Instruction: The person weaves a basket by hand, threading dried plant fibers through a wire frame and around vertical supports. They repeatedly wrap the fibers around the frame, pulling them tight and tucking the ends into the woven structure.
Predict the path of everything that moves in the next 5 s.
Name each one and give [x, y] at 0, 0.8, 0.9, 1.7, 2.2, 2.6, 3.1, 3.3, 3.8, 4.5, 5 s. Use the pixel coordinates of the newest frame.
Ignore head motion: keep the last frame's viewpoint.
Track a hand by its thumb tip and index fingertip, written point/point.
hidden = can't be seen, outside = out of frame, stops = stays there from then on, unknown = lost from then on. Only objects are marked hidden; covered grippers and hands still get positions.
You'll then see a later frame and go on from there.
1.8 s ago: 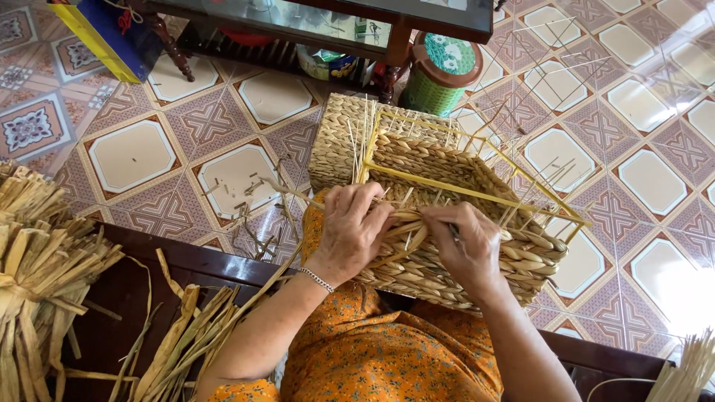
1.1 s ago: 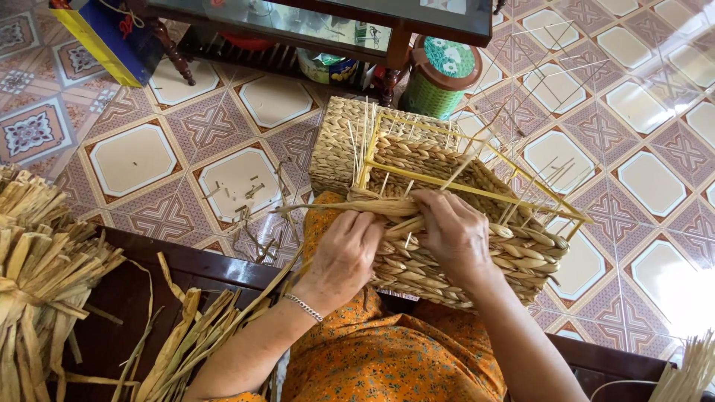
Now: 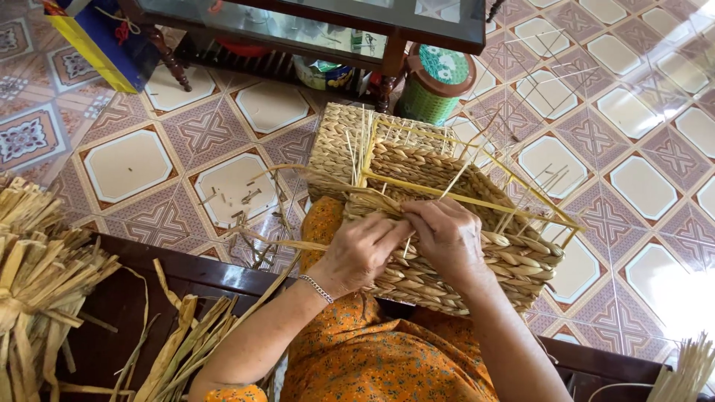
dried fiber strand with thin tip: [352, 190] [359, 206] [343, 200] [268, 218] [291, 203] [324, 203] [368, 204] [357, 197] [347, 197] [387, 123] [418, 180]
short dried fiber strand: [302, 245] hidden hidden hidden hidden hidden [342, 239] stops
left hand: [397, 236]/[404, 223] [350, 219]/[346, 209] [373, 242]/[358, 229] [353, 210]/[346, 200] [387, 207]/[385, 207] [380, 207]/[379, 194] [353, 204]/[348, 214] [359, 212]/[344, 212] [324, 225]/[342, 205] [366, 187]/[377, 183] [366, 190]/[372, 182]
right hand: [408, 212]/[407, 205] [409, 198]/[426, 180] [411, 196]/[417, 181] [399, 208]/[400, 203] [411, 202]/[407, 197] [390, 210]/[387, 203] [397, 196]/[401, 201] [395, 192]/[407, 182] [371, 219]/[373, 201] [377, 201]/[382, 189] [363, 232]/[374, 205]

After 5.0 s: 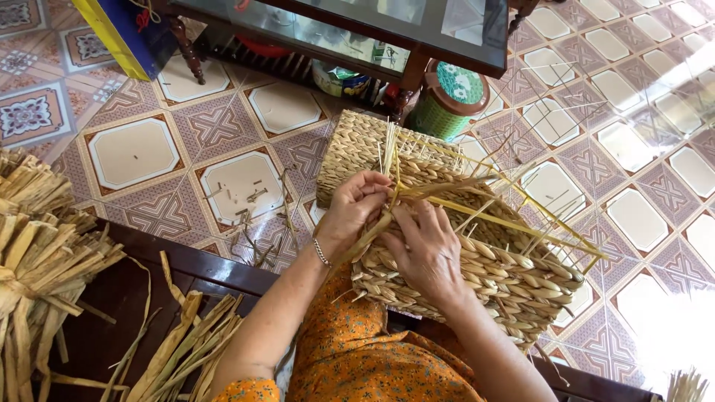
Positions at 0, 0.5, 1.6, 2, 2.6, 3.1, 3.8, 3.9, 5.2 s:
partly woven basket with yellow wire frame: [475, 240] [456, 239] [484, 230] [473, 234] [449, 222] [474, 229] [485, 227] stops
dried fiber strand with thin tip: [441, 188] [369, 180] [328, 217] [334, 221] [337, 212] [352, 214] hidden hidden [313, 220]
short dried fiber strand: [360, 246] [360, 246] [360, 246] [360, 246] [358, 269] [373, 268] hidden hidden hidden
long dried fiber strand: hidden hidden hidden hidden hidden [257, 260] [290, 237] [291, 236] [305, 241]
left hand: [385, 193]/[392, 186] [363, 188]/[370, 187] [336, 203]/[356, 216] [338, 208]/[344, 228] [287, 259]/[283, 260] [273, 235]/[272, 231] [403, 217]/[397, 213] [403, 214]/[396, 213] [378, 210]/[387, 209]
right hand: [383, 235]/[397, 209] [560, 242]/[559, 244] [493, 252]/[492, 243] [400, 228]/[408, 224] [409, 212]/[417, 209] [423, 222]/[427, 215] [422, 223]/[423, 215] [422, 221]/[424, 214] [401, 228]/[415, 223]

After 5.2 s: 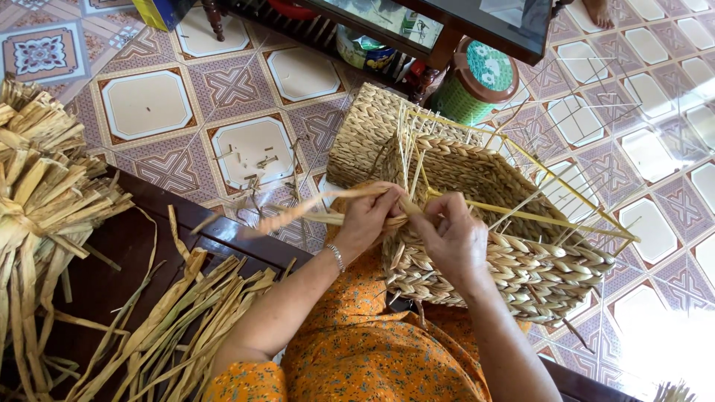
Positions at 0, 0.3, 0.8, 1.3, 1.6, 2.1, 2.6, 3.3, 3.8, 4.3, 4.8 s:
partly woven basket with yellow wire frame: [500, 223] [511, 228] [491, 204] [431, 196] [430, 195] [421, 198] [420, 198] [426, 200] [427, 200] [412, 199] [423, 200]
dried fiber strand with thin tip: [330, 198] [400, 166] [561, 133] [494, 196] [494, 211] [496, 227] [521, 206] hidden hidden hidden hidden
long dried fiber strand: [318, 218] [346, 215] [491, 217] [414, 263] [415, 266] [461, 266] [467, 267] [474, 269] [408, 206] [424, 145] [417, 206]
left hand: [396, 195]/[404, 196] [371, 181]/[375, 179] [348, 164]/[333, 157] [345, 169]/[324, 155] [341, 177]/[316, 156] [480, 246]/[483, 243] [514, 253]/[511, 252] [488, 245]/[489, 240] [481, 227]/[491, 220] [484, 230]/[487, 229] [503, 253]/[502, 252]
right hand: [418, 215]/[433, 212] [451, 200]/[468, 214] [677, 179]/[714, 206] [544, 237]/[546, 222] [542, 237]/[542, 228] [537, 242]/[535, 235] [538, 240]/[536, 233] [530, 233]/[541, 226] [533, 242]/[524, 233] [521, 237]/[518, 235] [528, 230]/[522, 226]

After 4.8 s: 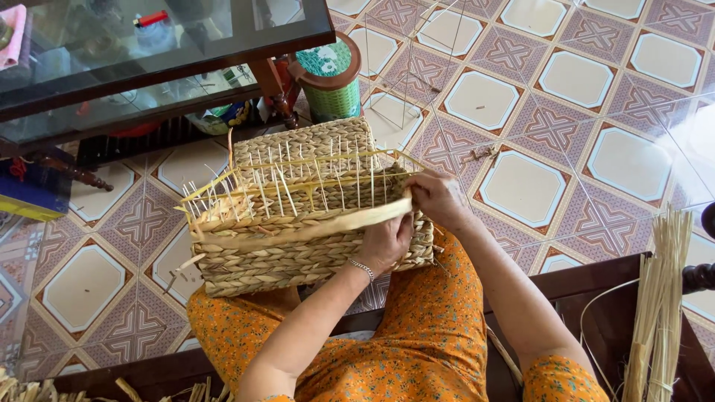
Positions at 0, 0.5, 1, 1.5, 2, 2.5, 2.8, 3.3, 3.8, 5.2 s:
dried fiber strand with thin tip: hidden [383, 228] [373, 209] [364, 190] [355, 172] [363, 192] [365, 201] [364, 212] [351, 212] [367, 229]
long dried fiber strand: [307, 232] [288, 238] [290, 225] [290, 230] [288, 239] [299, 275] [292, 276] [332, 264] [291, 250] [275, 229]
left hand: [408, 216]/[408, 216] [362, 204]/[354, 199] [400, 227]/[379, 216] [367, 203]/[373, 199] [379, 204]/[379, 202] [395, 220]/[396, 227] [343, 200]/[350, 183] [359, 219]/[343, 227] [352, 236]/[352, 230] [341, 211]/[329, 211]
right hand: [412, 184]/[406, 183] [402, 198]/[408, 194] [397, 185]/[405, 178] [403, 205]/[392, 195] [404, 196]/[402, 192] [392, 193]/[390, 189] [388, 203]/[387, 197] [393, 192]/[395, 194] [386, 201]/[382, 194] [379, 200]/[381, 202]

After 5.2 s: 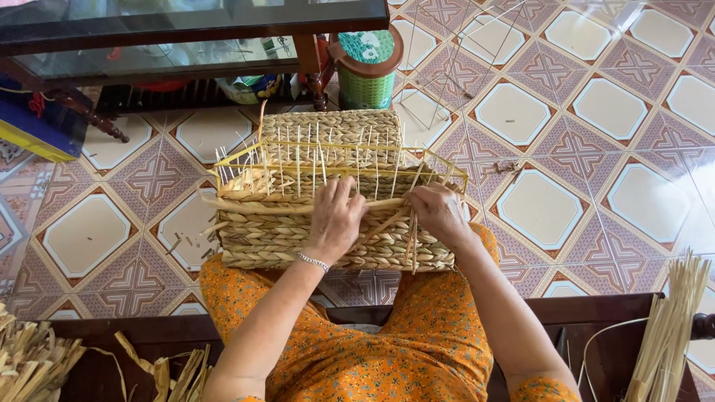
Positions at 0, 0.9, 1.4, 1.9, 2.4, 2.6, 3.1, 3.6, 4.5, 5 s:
dried fiber strand with thin tip: [385, 224] [385, 191] [384, 171] [384, 185] [375, 204] [373, 200] [372, 200] [372, 200] [365, 206] [362, 212]
long dried fiber strand: [296, 209] [304, 207] [295, 213] [301, 264] [334, 273] [331, 269] [337, 273] [337, 273] [337, 273] [333, 291]
left hand: [368, 202]/[358, 200] [388, 222]/[391, 206] [394, 202]/[389, 199] [387, 198]/[388, 205] [358, 202]/[360, 196] [359, 199]/[359, 198] [227, 206]/[201, 199] [228, 225]/[233, 229] [372, 225]/[352, 197] [353, 217]/[345, 225]
right hand: [407, 197]/[408, 200] [402, 189]/[400, 188] [402, 197]/[400, 191] [407, 200]/[404, 192] [396, 203]/[396, 200] [392, 194]/[395, 195] [468, 207]/[468, 201] [453, 196]/[456, 196] [388, 203]/[393, 186] [380, 195]/[387, 193]

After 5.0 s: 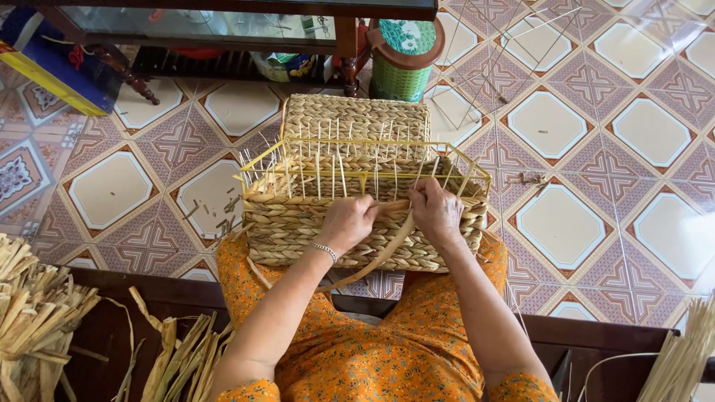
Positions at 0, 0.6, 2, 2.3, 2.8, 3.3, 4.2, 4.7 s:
partly woven basket with yellow wire frame: [365, 207] [379, 206] [387, 204] [371, 206] stops
long dried fiber strand: [349, 279] [367, 269] [377, 264] [365, 269] [370, 264] [324, 263] [334, 142] [316, 164]
long dried fiber strand: hidden hidden [233, 274] [264, 267] [293, 243] [301, 236] [308, 241] [350, 240]
left hand: [378, 209]/[369, 216] [201, 248]/[200, 253] [289, 211]/[285, 208] [391, 206]/[394, 197] [417, 207]/[414, 199] [369, 250]/[371, 241] [397, 203]/[397, 212] [352, 191]/[359, 184]
right hand: [410, 191]/[417, 190] [434, 192]/[436, 190] [434, 193]/[434, 193] [431, 202]/[433, 202] [424, 206]/[426, 202] [412, 190]/[409, 187] [414, 197]/[414, 189] [400, 199]/[401, 198]

